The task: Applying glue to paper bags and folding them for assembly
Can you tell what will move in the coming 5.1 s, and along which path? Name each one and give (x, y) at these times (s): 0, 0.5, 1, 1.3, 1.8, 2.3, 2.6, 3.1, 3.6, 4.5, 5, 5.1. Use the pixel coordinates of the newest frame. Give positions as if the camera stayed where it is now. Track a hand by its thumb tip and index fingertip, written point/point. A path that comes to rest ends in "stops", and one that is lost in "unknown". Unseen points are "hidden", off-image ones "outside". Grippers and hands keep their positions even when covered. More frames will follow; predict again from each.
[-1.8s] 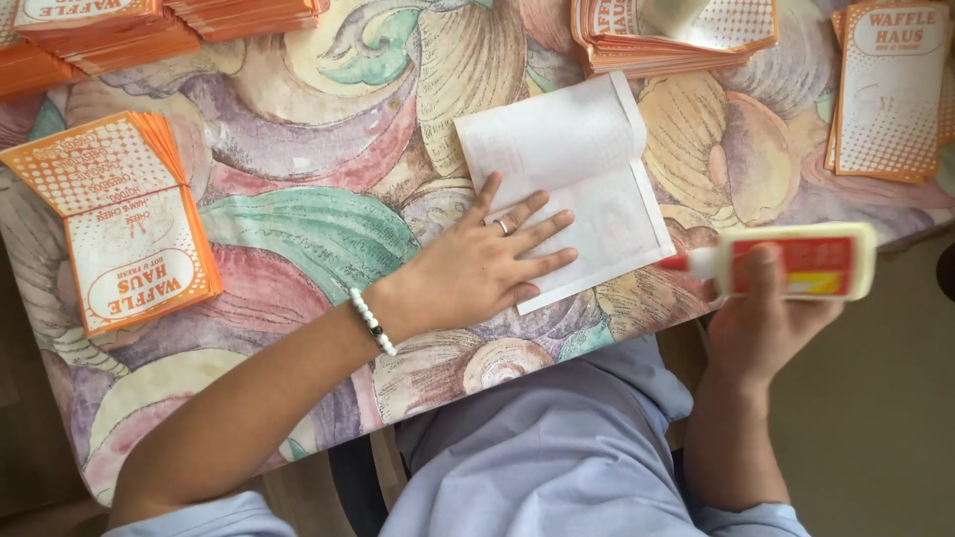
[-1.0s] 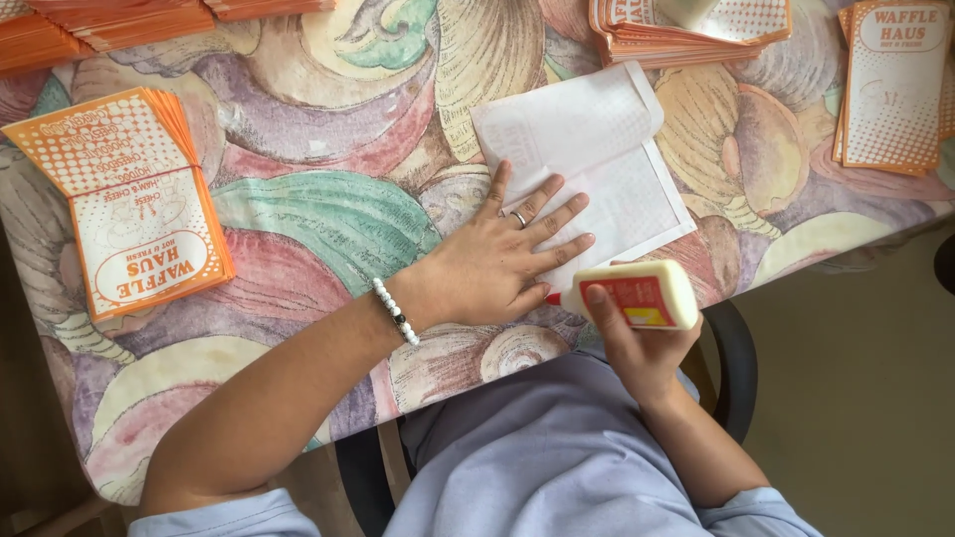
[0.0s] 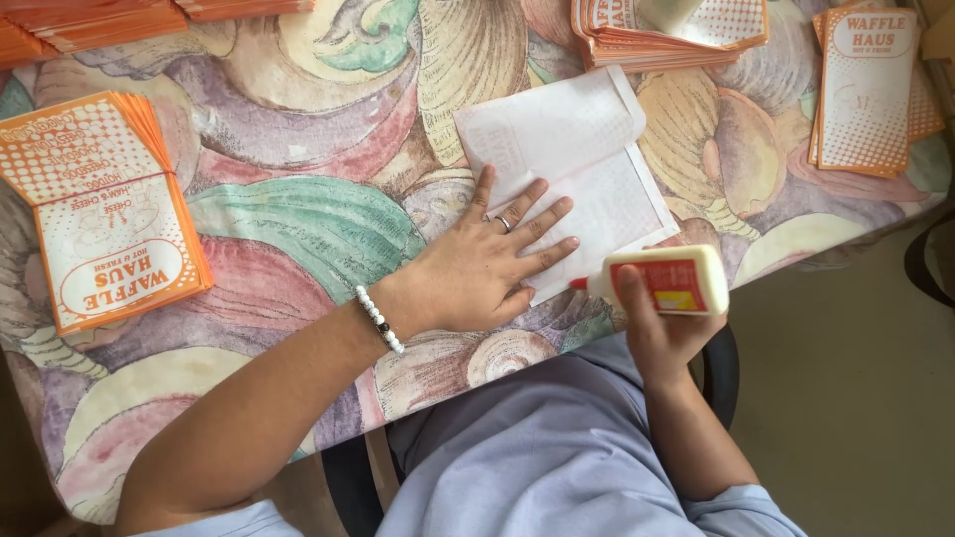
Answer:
white glue bottle with red nozzle: (660, 282) (722, 250) (771, 230) (774, 228) (777, 189) (805, 183) stops
single Waffle Haus paper bag: (567, 179) (562, 177) (562, 177) (561, 177) (559, 192) (568, 192) (588, 245) (597, 334) (621, 234) (602, 256) (557, 217) (549, 219)
left hand: (536, 291)/(580, 243) (535, 291)/(579, 241) (536, 291)/(577, 241) (535, 291)/(577, 242) (533, 278)/(560, 264) (535, 274)/(555, 276) (553, 412)/(567, 321) (544, 266)/(554, 262) (546, 238)/(551, 227) (560, 220)/(562, 204) (537, 229)/(534, 214) (530, 227)/(526, 213)
right hand: (638, 258)/(657, 258) (698, 229)/(708, 240) (743, 209)/(744, 225) (756, 205)/(750, 229) (766, 180)/(856, 175) (589, 193)/(621, 156) (629, 243)/(631, 220) (622, 281)/(634, 244) (672, 267)/(715, 126) (660, 224)/(683, 208) (567, 226)/(581, 202) (571, 220)/(579, 212)

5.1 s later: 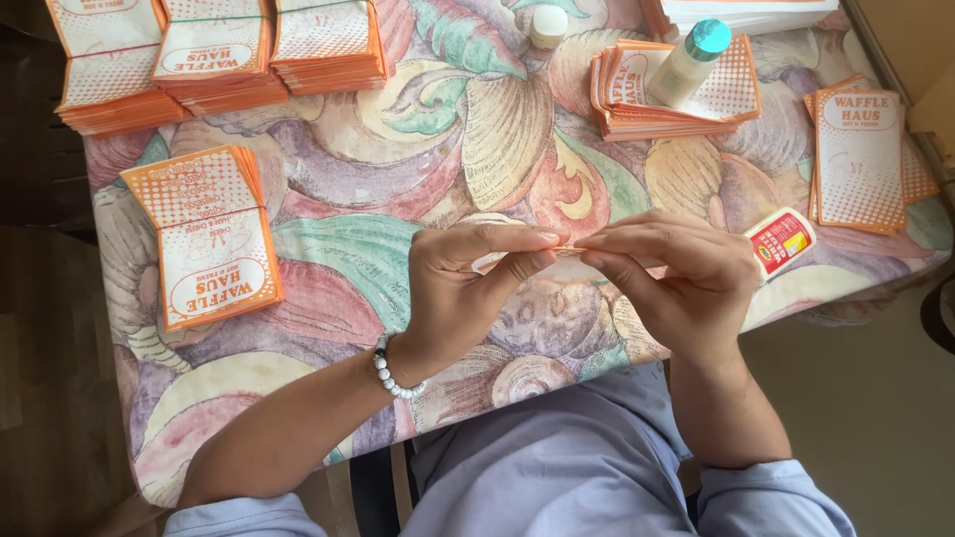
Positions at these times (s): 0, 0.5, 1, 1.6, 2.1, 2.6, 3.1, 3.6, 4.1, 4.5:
single Waffle Haus paper bag: (567, 249) (577, 251) (573, 240) (582, 259) (600, 251) (603, 247) (594, 249) (600, 244) (630, 267) (616, 251)
left hand: (552, 255)/(549, 243) (537, 238)/(535, 225) (534, 235)/(529, 221) (541, 232)/(544, 174) (536, 218)/(536, 210) (544, 227)/(543, 222) (545, 228)/(544, 225) (540, 223)/(538, 215) (565, 250)/(562, 246) (537, 228)/(534, 220)
right hand: (585, 251)/(592, 245) (631, 250)/(655, 214) (645, 217)/(643, 213) (620, 280)/(632, 196) (665, 244)/(718, 183) (652, 233)/(665, 191) (626, 239)/(628, 239) (668, 230)/(675, 199) (704, 268)/(707, 264) (777, 237)/(747, 253)

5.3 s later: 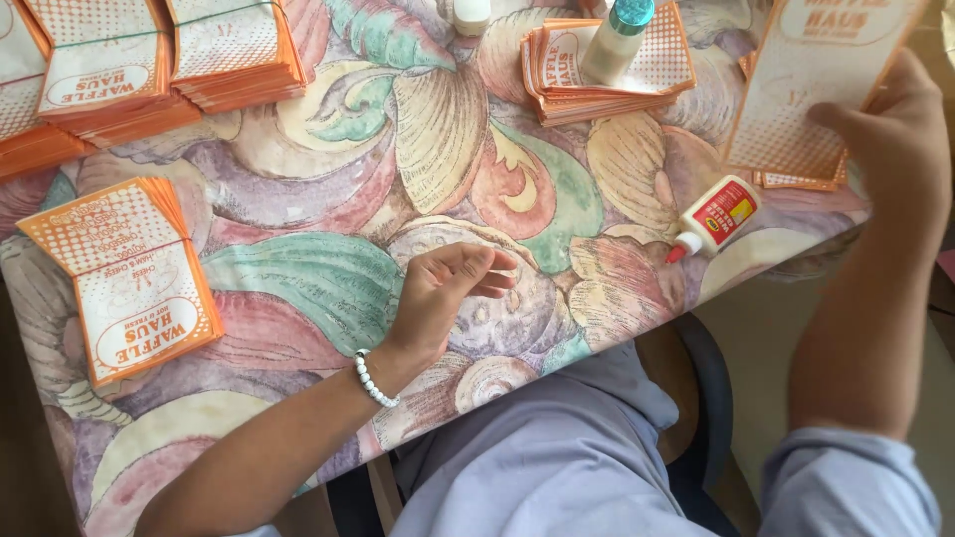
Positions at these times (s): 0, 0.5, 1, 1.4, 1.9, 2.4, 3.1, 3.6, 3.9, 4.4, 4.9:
single Waffle Haus paper bag: (818, 82) (790, 100) (790, 100) (790, 100) (792, 105) (793, 109) (789, 104) (792, 84) outside (639, 21) (616, 51)
small pile of Waffle Haus bags: (798, 167) (798, 167) (798, 167) (798, 167) (798, 167) (791, 112) (787, 100) (784, 80) outside (641, 18) (617, 50)
small bottle with teal cap: (616, 40) (616, 40) (616, 40) (616, 40) (616, 40) (618, 38) outside (423, 54) stops
left hand: (492, 252)/(509, 265) (499, 264)/(511, 262) (428, 218)/(430, 189) (222, 177)/(184, 126) (588, 106)/(572, 42) (627, 109)/outside (625, 19)/outside (449, 78)/(413, 55) (466, 77)/(386, 8) outside/(511, 25) (567, 68)/(519, 47)
right hand: (815, 121)/(843, 72) (748, 156)/(759, 146) (768, 136)/(781, 117) (649, 115)/(640, 84) (722, 46)/(724, 29) (768, 106)/(833, 116) (757, 107)/(810, 89) (800, 110)/(811, 92) (838, 23)/outside (662, 13)/outside (647, 61)/(684, 22)

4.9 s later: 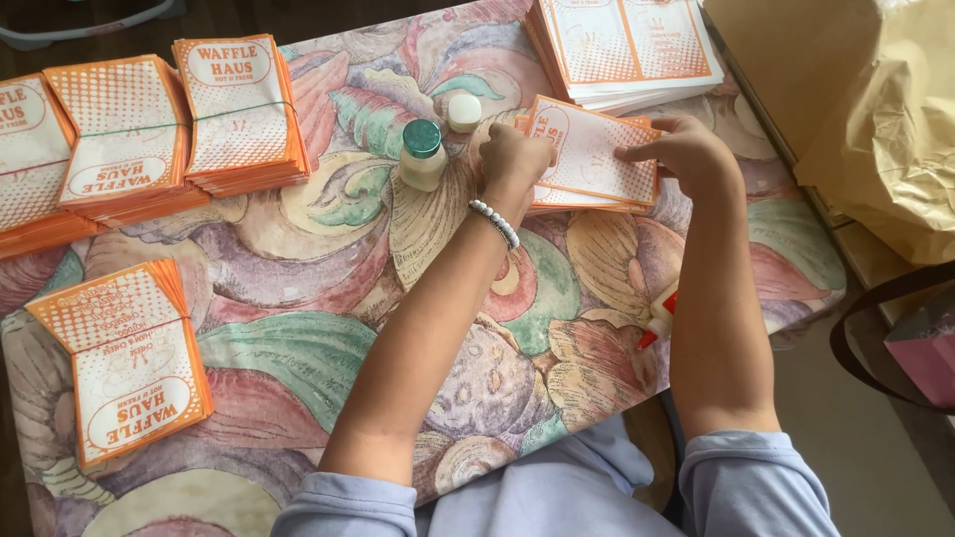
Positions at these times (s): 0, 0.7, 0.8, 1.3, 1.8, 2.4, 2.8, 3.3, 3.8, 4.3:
single Waffle Haus paper bag: (594, 154) (595, 173) (597, 171) hidden hidden hidden hidden hidden hidden hidden
thick stack of Waffle Haus bags: (588, 179) (595, 187) (597, 185) (598, 201) (551, 242) (559, 261) (555, 255) (552, 245) (549, 252) (547, 254)
left hand: (551, 162)/(508, 139) (550, 178)/(507, 133) (547, 179)/(506, 134) (533, 210)/(523, 179) (517, 260)/(489, 208) (524, 275)/(494, 224) (527, 272)/(497, 232) (510, 271)/(490, 227) (507, 276)/(492, 229) (512, 279)/(492, 230)
right hand: (623, 161)/(656, 126) (621, 167)/(633, 135) (619, 168)/(635, 132) (614, 221)/(653, 170) (580, 267)/(630, 201) (581, 280)/(617, 228) (578, 277)/(608, 227) (590, 296)/(616, 217) (617, 308)/(687, 199) (664, 282)/(649, 178)

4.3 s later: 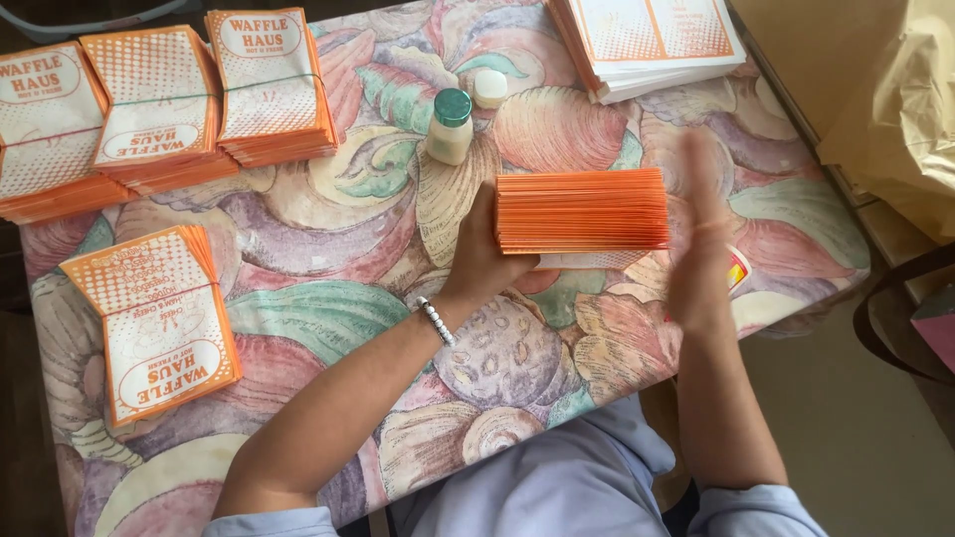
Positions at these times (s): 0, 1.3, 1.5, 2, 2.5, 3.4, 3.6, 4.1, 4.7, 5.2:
left hand: (540, 249)/(521, 198) (572, 224)/(506, 124) (585, 279)/(579, 152) (567, 263)/(561, 171) (554, 260)/(559, 161) (541, 264)/(549, 180) (544, 267)/(554, 172) (569, 243)/(558, 182) stops
right hand: (706, 231)/(683, 138) (633, 219)/(619, 191) (637, 220)/(630, 186) (630, 295)/(599, 147) (630, 261)/(571, 149) (592, 201)/(588, 154) (572, 226)/(578, 171) (572, 231)/(576, 174) (609, 233)/(613, 166) (601, 215)/(597, 153)

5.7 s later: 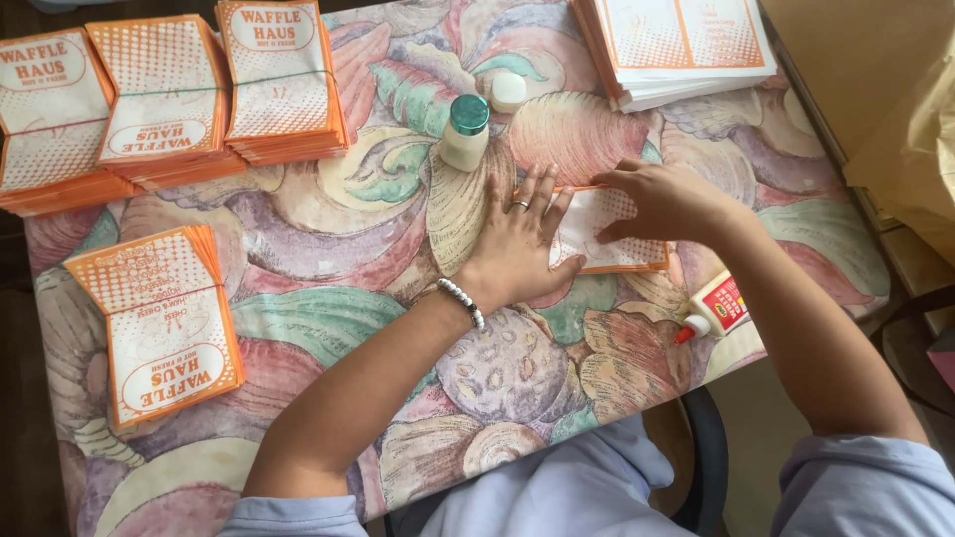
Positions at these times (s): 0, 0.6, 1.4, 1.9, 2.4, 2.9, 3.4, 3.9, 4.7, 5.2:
thick stack of Waffle Haus bags: (591, 230) (602, 229) (596, 223) (587, 229) (587, 229) (587, 229) (601, 229) (628, 223) (651, 250) (649, 258)
bundle of Waffle Haus bags with menu print: (161, 322) (161, 322) (167, 319) (351, 280) (488, 308) (402, 290) (388, 277) stops
thin dark red rubber band: (164, 300) (164, 300) (185, 294) (381, 263) (482, 204) (566, 156) stops
left hand: (582, 261)/(569, 190) (581, 260)/(575, 183) (184, 298)/(94, 298) (360, 269)/(330, 223) (498, 308)/(481, 240) (420, 293)/(399, 223) (517, 249)/(504, 157) (580, 220)/(529, 165) (561, 266)/(539, 258) (622, 285)/(580, 231)
right hand: (598, 237)/(595, 182) (602, 223)/(598, 196) (604, 214)/(592, 177) (467, 273)/(466, 236) (587, 184)/(576, 188) (619, 138)/(607, 118) (594, 216)/(586, 180) (626, 205)/(622, 191) (662, 218)/(651, 208) (611, 281)/(621, 245)

